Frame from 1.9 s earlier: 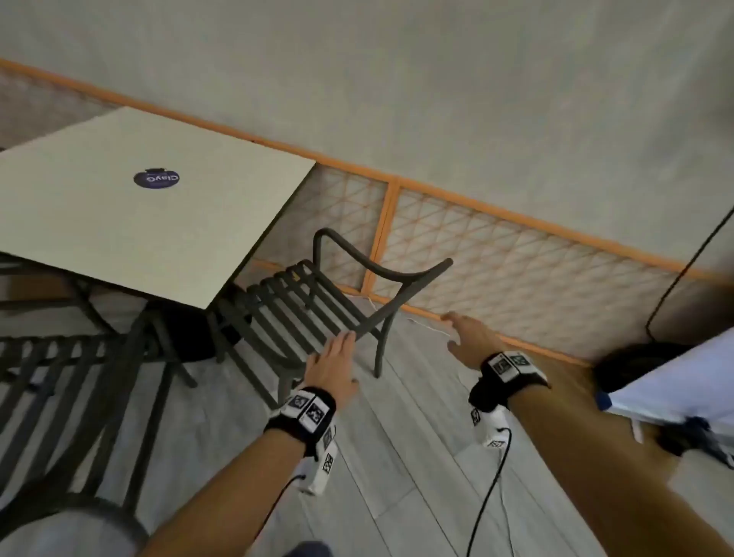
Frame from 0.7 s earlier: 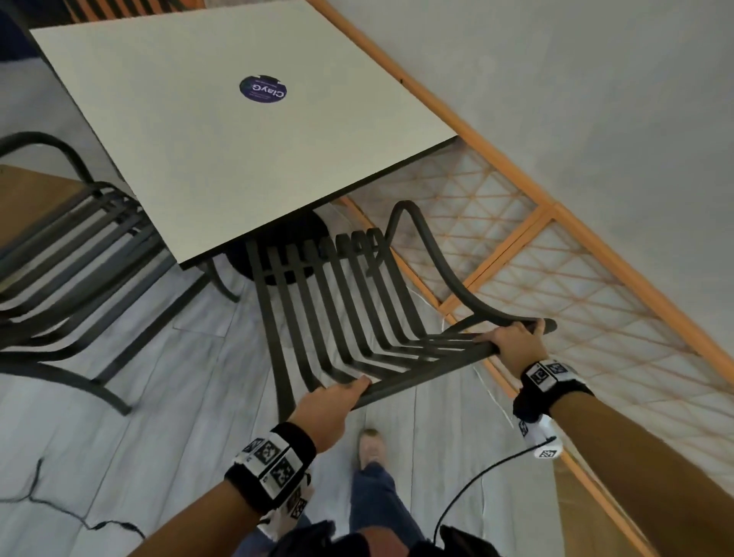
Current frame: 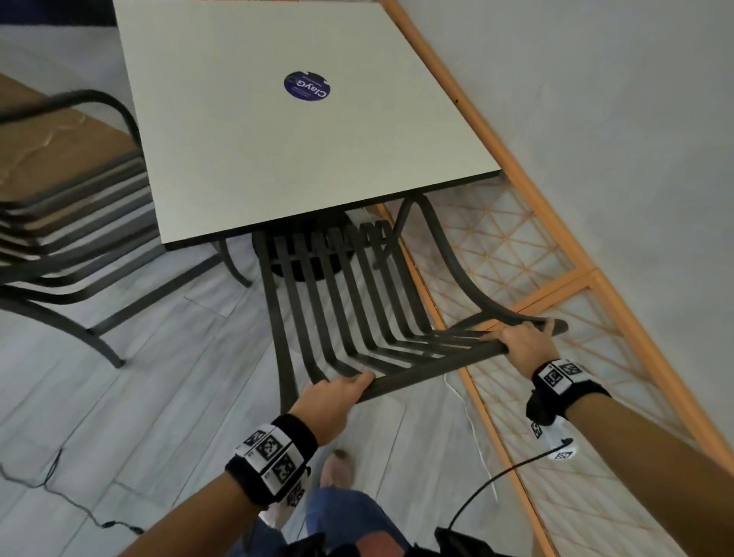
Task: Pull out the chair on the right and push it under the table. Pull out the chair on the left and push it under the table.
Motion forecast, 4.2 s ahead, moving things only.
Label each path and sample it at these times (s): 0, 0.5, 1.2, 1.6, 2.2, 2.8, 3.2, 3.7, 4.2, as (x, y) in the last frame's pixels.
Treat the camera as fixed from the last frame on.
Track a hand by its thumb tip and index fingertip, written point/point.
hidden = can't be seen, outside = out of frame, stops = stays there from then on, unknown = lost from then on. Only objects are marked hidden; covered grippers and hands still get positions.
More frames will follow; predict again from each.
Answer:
dark slatted metal armchair: (365, 322) (360, 294) (358, 279) (336, 280) (288, 285) stops
dark slatted metal armchair: (69, 235) (69, 235) (69, 235) (69, 235) (69, 235) outside outside (7, 202) outside
left hand: (349, 396)/(376, 368) (338, 347)/(364, 320) (344, 328)/(369, 309) (313, 342)/(335, 318) outside outside outside outside outside
right hand: (507, 341)/(479, 340) (482, 305)/(464, 304) (480, 284)/(465, 286) (414, 313)/(404, 303) (182, 365)/(270, 359) outside outside outside outside

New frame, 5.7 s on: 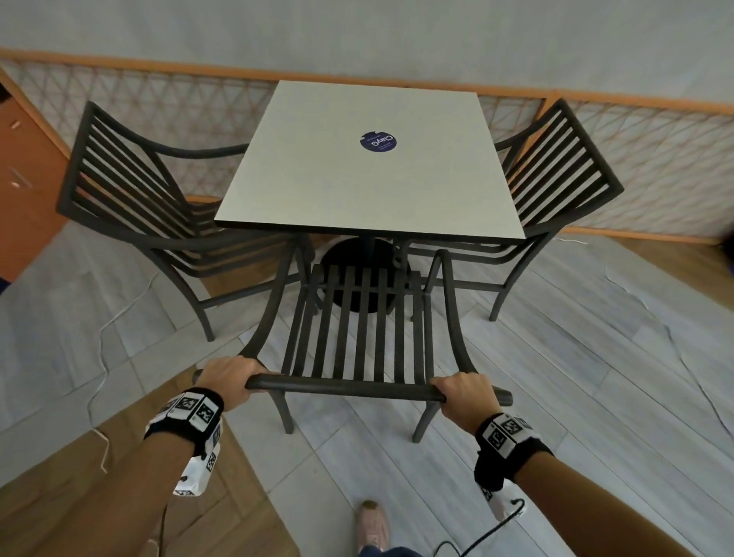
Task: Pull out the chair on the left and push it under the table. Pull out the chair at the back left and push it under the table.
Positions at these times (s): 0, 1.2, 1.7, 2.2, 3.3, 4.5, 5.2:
dark slatted metal armchair: (358, 345) (296, 310) stops
dark slatted metal armchair: (172, 218) (172, 218) (172, 218) (172, 218) (164, 171) (202, 152) (198, 144)

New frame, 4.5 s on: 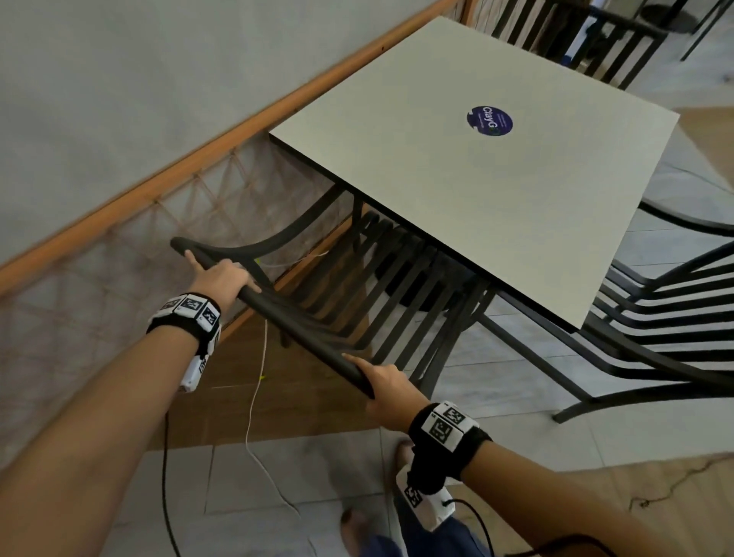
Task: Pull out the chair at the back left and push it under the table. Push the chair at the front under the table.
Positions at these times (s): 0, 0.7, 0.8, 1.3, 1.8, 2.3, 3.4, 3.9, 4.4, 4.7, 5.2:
dark slatted metal armchair: (671, 322) (671, 322) (671, 322) (671, 322) (671, 322) (671, 322) (671, 322) (712, 316) (642, 312) (631, 315) (627, 324)
dark slatted metal armchair: (350, 299) (356, 293) (370, 300) (357, 307) (363, 302) (375, 298) (401, 299) stops
left hand: (243, 292)/(257, 297) (298, 283)/(272, 254) (328, 297)/(280, 273) (336, 313)/(287, 297) (341, 310)/(288, 288) (348, 307)/(292, 289) (666, 372)/(622, 357) (686, 310)/(657, 320) (617, 333)/(611, 348) (616, 338)/(609, 349) (620, 353)/(622, 357)
right hand: (360, 400)/(340, 352) (408, 347)/(397, 336) (449, 353)/(424, 337) (453, 348)/(430, 336) (448, 344)/(429, 334) (456, 340)/(432, 332) outside outside (700, 225)/(688, 209) (693, 226)/(686, 223) (695, 234)/(687, 231)

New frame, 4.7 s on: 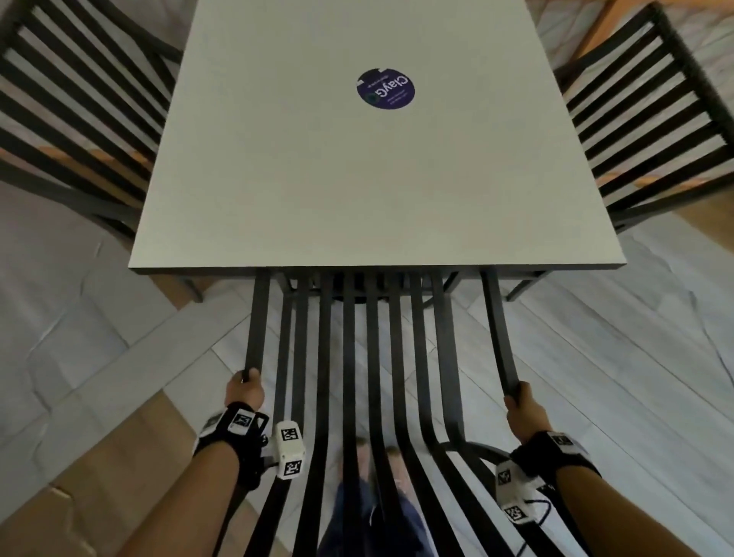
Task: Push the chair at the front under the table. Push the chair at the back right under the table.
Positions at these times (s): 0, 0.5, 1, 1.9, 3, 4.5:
dark slatted metal armchair: (637, 132) (637, 132) (637, 132) (637, 132) (628, 144) (609, 144)
dark slatted metal armchair: (373, 419) (361, 424) (366, 425) (364, 366) stops
left hand: (253, 371)/(255, 381) (236, 384)/(247, 396) (242, 378)/(250, 385) (441, 365)/(416, 339) (626, 200)/(608, 189) (604, 223)/(593, 221)
right hand: (509, 400)/(514, 394) (498, 409)/(501, 400) (503, 404)/(506, 396) (626, 354)/(630, 350) outside/(733, 100) (711, 119)/outside

